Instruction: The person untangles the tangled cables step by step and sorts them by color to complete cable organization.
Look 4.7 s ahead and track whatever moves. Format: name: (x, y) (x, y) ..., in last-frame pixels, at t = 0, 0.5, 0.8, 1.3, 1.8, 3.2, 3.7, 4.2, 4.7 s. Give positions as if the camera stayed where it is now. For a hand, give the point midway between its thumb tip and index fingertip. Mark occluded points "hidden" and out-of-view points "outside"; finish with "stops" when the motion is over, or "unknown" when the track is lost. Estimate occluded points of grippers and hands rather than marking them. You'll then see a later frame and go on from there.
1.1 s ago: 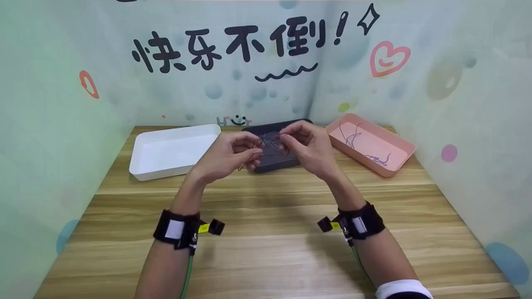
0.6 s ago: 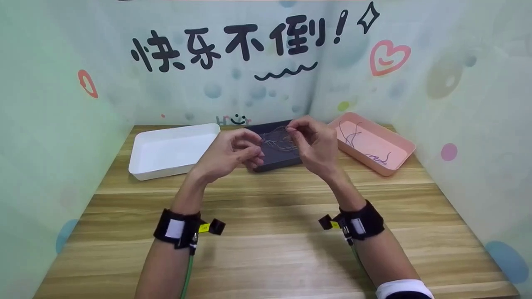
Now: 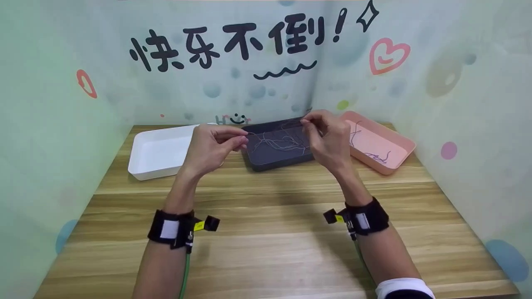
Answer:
thin black cable: (273, 130) (265, 125) (241, 124) (192, 127) (181, 153) (184, 156) stops
thin black cable: hidden hidden hidden hidden hidden (298, 119) (293, 125) (294, 127) (282, 129)
left hand: (245, 132) (224, 125) (211, 122) (164, 128) (156, 140) (279, 123) (269, 119) (269, 126) (250, 131)
right hand: (302, 114) (326, 108) (335, 105) (334, 107) (328, 108) (306, 111) (302, 118) (306, 119) (321, 114)

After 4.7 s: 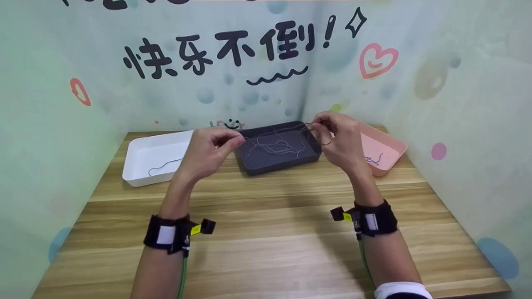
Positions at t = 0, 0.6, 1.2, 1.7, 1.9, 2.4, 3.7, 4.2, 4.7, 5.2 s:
thin black cable: (270, 133) (247, 138) (181, 127) (171, 153) (172, 162) stops
thin black cable: (320, 133) (311, 138) (311, 140) (308, 140) (307, 139) (299, 134) (269, 126) (255, 140) (231, 148) (183, 131)
left hand: (243, 136) (227, 137) (170, 127) (165, 148) (175, 144) (251, 128) (238, 125) (211, 141) (186, 146) (152, 144)
right hand: (312, 118) (307, 124) (309, 123) (305, 127) (304, 124) (302, 121) (299, 130) (299, 129) (274, 138) (222, 136)

